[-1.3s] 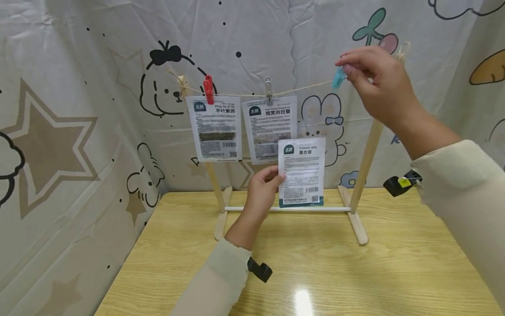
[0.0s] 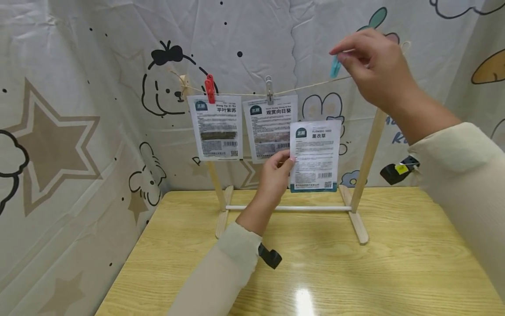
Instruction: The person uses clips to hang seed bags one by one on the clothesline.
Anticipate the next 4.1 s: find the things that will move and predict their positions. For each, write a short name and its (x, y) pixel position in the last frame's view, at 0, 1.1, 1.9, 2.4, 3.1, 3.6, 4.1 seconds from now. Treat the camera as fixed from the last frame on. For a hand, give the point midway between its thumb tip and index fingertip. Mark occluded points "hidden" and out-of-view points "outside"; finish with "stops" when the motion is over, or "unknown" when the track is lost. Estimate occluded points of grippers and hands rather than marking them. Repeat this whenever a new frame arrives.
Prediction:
white and teal lavender seed bag: (315, 156) (319, 146) (321, 138) (322, 136) (323, 135) stops
light blue clip: (335, 68) (331, 79) (327, 88) stops
left hand: (294, 155) (297, 143) (299, 137) (300, 136) (300, 136) (300, 137) (300, 142)
right hand: (335, 56) (329, 70) (323, 79) stops

